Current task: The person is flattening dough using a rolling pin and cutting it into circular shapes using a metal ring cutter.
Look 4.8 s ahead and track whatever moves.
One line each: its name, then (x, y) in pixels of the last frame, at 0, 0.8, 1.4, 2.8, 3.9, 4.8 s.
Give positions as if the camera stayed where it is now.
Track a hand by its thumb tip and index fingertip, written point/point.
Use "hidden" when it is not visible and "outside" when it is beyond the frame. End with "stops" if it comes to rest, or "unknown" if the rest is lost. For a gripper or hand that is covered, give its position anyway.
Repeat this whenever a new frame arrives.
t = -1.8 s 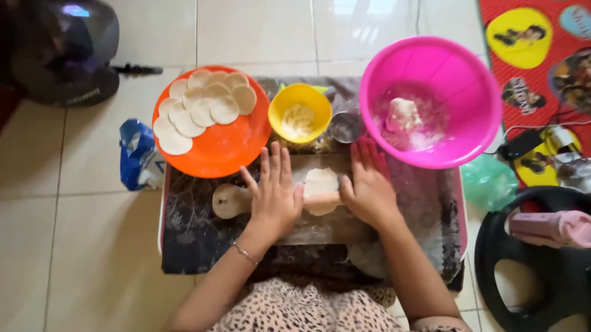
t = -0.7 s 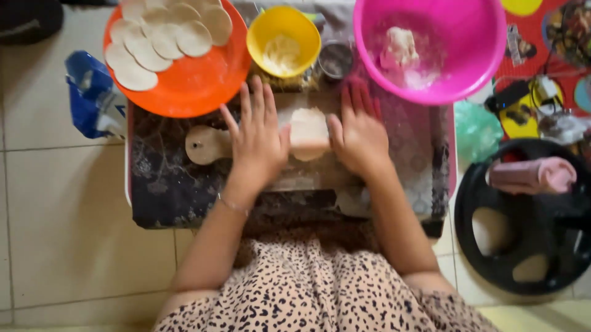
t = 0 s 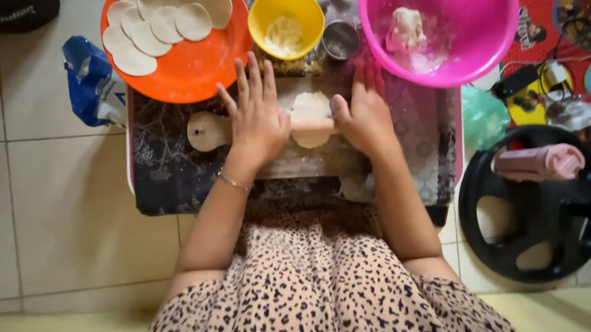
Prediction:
wooden rolling pin: (312, 127) (314, 137) (316, 144) (312, 140) (314, 154) (312, 153)
left hand: (282, 110)/(263, 60) (289, 107)/(269, 73) (296, 125)/(281, 85) (287, 124)/(267, 78) (301, 142)/(275, 102) (294, 146)/(280, 107)
right hand: (338, 98)/(363, 64) (343, 118)/(349, 88) (337, 130)/(353, 99) (337, 123)/(355, 90) (333, 141)/(354, 110) (332, 146)/(352, 111)

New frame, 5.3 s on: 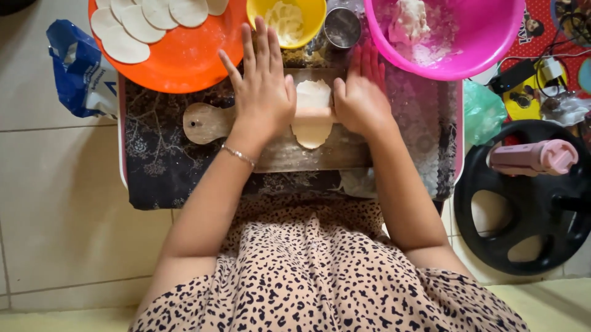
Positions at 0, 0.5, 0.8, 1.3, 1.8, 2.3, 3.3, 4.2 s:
wooden rolling pin: (313, 115) (315, 133) (315, 143) (313, 116) (317, 148) (361, 140) (395, 119) (425, 101)
flattened piece of dough: (312, 113) (312, 114) (312, 114) (311, 114) (315, 115) (316, 117) (318, 119) (324, 120)
left hand: (288, 73)/(266, 25) (296, 111)/(274, 68) (296, 128)/(282, 87) (292, 76)/(265, 33) (299, 142)/(284, 103) (304, 81)/(302, 67) (314, 91)/(319, 91) (306, 114)/(303, 121)
right hand: (339, 78)/(362, 49) (336, 111)/(359, 78) (334, 131)/(358, 95) (337, 76)/(360, 51) (332, 146)/(354, 108) (383, 154)/(390, 141) (404, 147)/(415, 131) (418, 132)/(428, 121)

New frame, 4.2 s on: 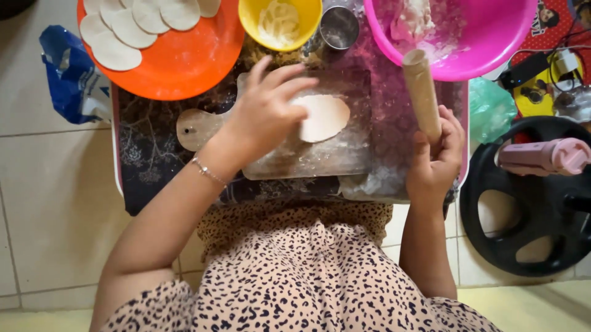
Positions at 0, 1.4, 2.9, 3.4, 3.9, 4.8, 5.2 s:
wooden rolling pin: (424, 100) (301, 117) (306, 133) (304, 102) (308, 137) (303, 96) (304, 97)
flattened piece of dough: (319, 118) (300, 115) stops
left hand: (300, 112)/(297, 119) (271, 89)/(245, 43) (281, 125)/(257, 81) (274, 57)/(241, 10) (283, 132)/(262, 86) (289, 47)/(247, 0) (289, 45)/outside
right hand: (416, 132)/(427, 121) (324, 90)/(341, 60) (330, 123)/(351, 89) (330, 64)/(357, 39) (331, 130)/(356, 96) (327, 53)/(353, 30) (329, 49)/(350, 33)

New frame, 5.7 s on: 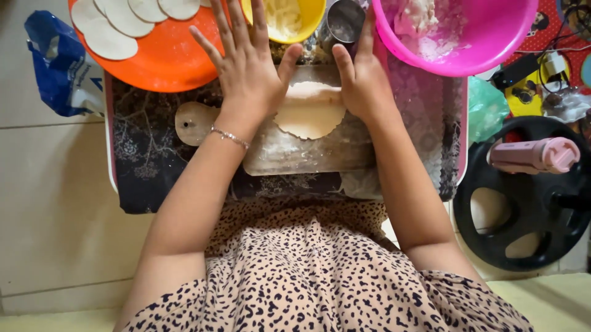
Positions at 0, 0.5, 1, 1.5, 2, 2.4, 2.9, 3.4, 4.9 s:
wooden rolling pin: (312, 96) (311, 97) (315, 110) (333, 108) (387, 81) (398, 74) (316, 101) (302, 129) (302, 143)
flattened piece of dough: (309, 111) (309, 109) (311, 108) (312, 111) (322, 110) (321, 55) (298, 123) stops
left hand: (301, 44)/outside (305, 53)/(254, 1) (312, 91)/(262, 37) (263, 59)/(257, 38) (314, 103)/(311, 82) (321, 73)/(326, 59) (281, 141)/(276, 133) (262, 108)/(255, 58) (282, 134)/(254, 91)
right hand: (339, 49)/(375, 11) (337, 53)/(374, 15) (333, 86)/(366, 44) (358, 128)/(364, 119) (397, 122)/(406, 112) (408, 117)/(412, 108) (340, 121)/(349, 105) (323, 94)/(328, 81) (323, 122)/(335, 87)

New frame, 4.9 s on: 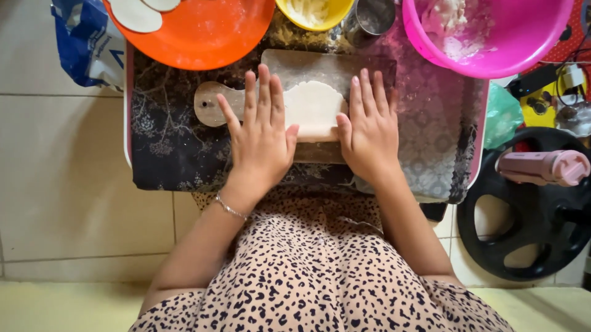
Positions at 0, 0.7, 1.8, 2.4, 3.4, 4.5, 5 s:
wooden rolling pin: (317, 134) (313, 113) (310, 96) (307, 95) (312, 65) (313, 126) (317, 103)
left hand: (296, 123)/(273, 76) (299, 77)/(260, 28) (299, 36)/outside (297, 43)/outside (296, 14)/outside (312, 133)/(286, 76) (313, 86)/(308, 47)
right hand: (340, 114)/(356, 79) (338, 70)/(364, 29) (338, 39)/outside (329, 41)/outside (344, 19)/outside (320, 132)/(342, 80) (327, 119)/(341, 77)

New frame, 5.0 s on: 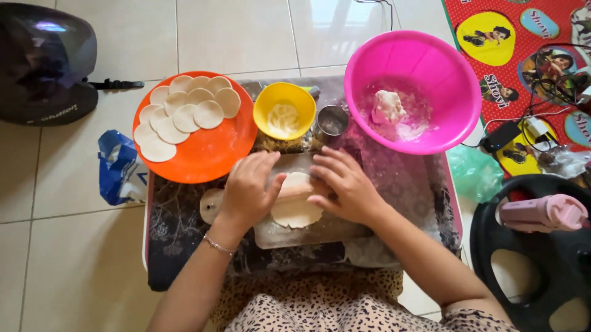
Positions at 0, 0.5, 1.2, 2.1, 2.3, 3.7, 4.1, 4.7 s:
wooden rolling pin: (295, 191) (300, 170) (305, 163) (316, 155) stops
left hand: (288, 179)/(280, 152) (274, 167)/(274, 151) (274, 164)/(270, 149) (284, 171)/(282, 157) (294, 180)/(295, 164) (299, 190)/(297, 171) (298, 192)/(298, 172) (299, 186)/(297, 183)
right hand: (307, 202)/(310, 168) (320, 181)/(328, 166) (326, 176)/(333, 161) (336, 171)/(341, 155) stops

